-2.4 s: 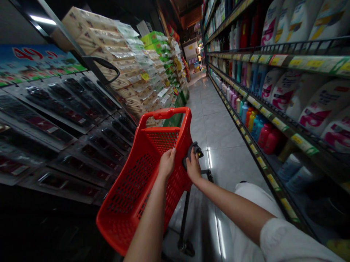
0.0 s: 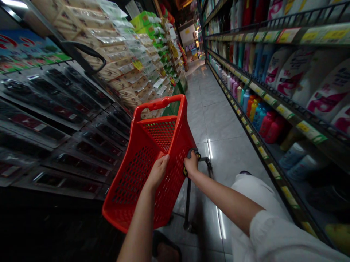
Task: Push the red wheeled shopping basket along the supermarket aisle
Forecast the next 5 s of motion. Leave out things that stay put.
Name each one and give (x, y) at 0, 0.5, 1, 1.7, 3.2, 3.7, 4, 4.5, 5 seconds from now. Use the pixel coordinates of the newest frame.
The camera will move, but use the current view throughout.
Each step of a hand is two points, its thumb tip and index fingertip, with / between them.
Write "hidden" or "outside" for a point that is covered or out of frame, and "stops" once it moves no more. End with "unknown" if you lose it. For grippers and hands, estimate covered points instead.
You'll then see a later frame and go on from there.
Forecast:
gray and yellow cleaning cloth: hidden (192, 151) (195, 160) (193, 173) (188, 151) (187, 152) (184, 155) (188, 160) (192, 148)
left hand: (171, 155)/(176, 160) (173, 152)/(178, 157) (173, 152)/(176, 159) (173, 151)/(177, 157) (173, 150)/(178, 155) (173, 147)/(179, 152) (173, 148)/(177, 154) stops

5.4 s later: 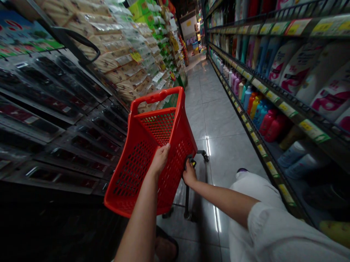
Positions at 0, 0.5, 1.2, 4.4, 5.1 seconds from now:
red wheeled shopping basket: (152, 151) (150, 154) (149, 160) (152, 157) (151, 157)
gray and yellow cleaning cloth: (189, 163) (180, 152) (175, 140) (179, 158) (177, 162)
left hand: (171, 143)/(173, 153) (170, 143)/(176, 150) (169, 149)/(178, 149) (165, 154)/(174, 147) (167, 155)/(174, 147)
right hand: (184, 172)/(186, 158) (181, 158)/(179, 140) (181, 152)/(167, 142) (181, 169)/(169, 157) (183, 170)/(171, 175)

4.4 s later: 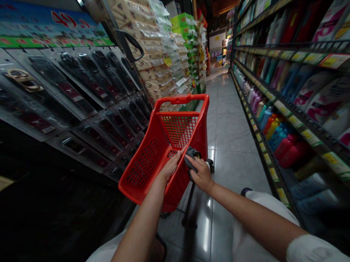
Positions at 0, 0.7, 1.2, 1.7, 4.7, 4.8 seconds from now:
red wheeled shopping basket: (167, 151) (168, 151) (167, 148) (168, 148) (169, 144) (169, 143)
gray and yellow cleaning cloth: (192, 158) (189, 162) (198, 146) (194, 152) (192, 170) (193, 169)
left hand: (180, 151)/(188, 147) (183, 153)/(189, 147) (182, 152)/(187, 145) (182, 151)/(187, 145) (185, 145)/(184, 139) (184, 145)/(184, 139)
right hand: (192, 169)/(184, 155) (193, 171)/(181, 172) (197, 155)/(193, 142) (190, 165)/(188, 149) (189, 171)/(188, 161) (189, 170)/(188, 161)

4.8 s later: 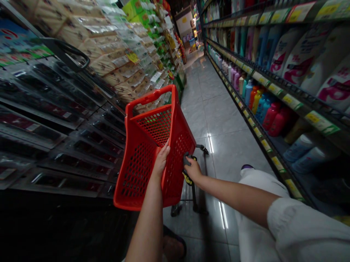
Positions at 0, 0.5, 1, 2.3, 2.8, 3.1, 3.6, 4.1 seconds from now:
gray and yellow cleaning cloth: (188, 166) (181, 157) (181, 160) (191, 163) (187, 171) (185, 171) (181, 171) (176, 154)
right hand: (185, 168)/(182, 159) (180, 170)/(174, 154) (182, 174)/(174, 160) (188, 169)/(186, 155) (184, 180)/(181, 163) unknown

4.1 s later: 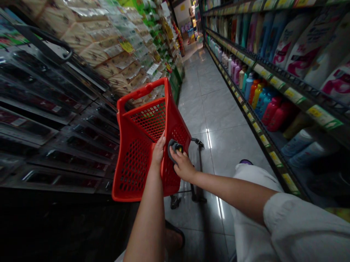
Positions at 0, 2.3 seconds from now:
left hand: (165, 137)/(166, 130) (168, 147)/(175, 146)
right hand: (176, 164)/(168, 147) (177, 168)/(164, 160)

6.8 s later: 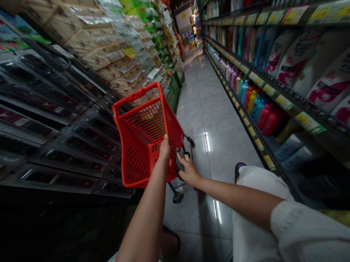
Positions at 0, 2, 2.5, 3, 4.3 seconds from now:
red wheeled shopping basket: (149, 137) hidden (143, 142) hidden (142, 142)
gray and yellow cleaning cloth: (182, 160) (196, 160) (196, 163) (194, 161) (189, 142)
right hand: (180, 172)/(174, 154) (193, 165)/(187, 152) (193, 162)/(190, 156) (194, 159)/(185, 151) (190, 153)/(181, 144)

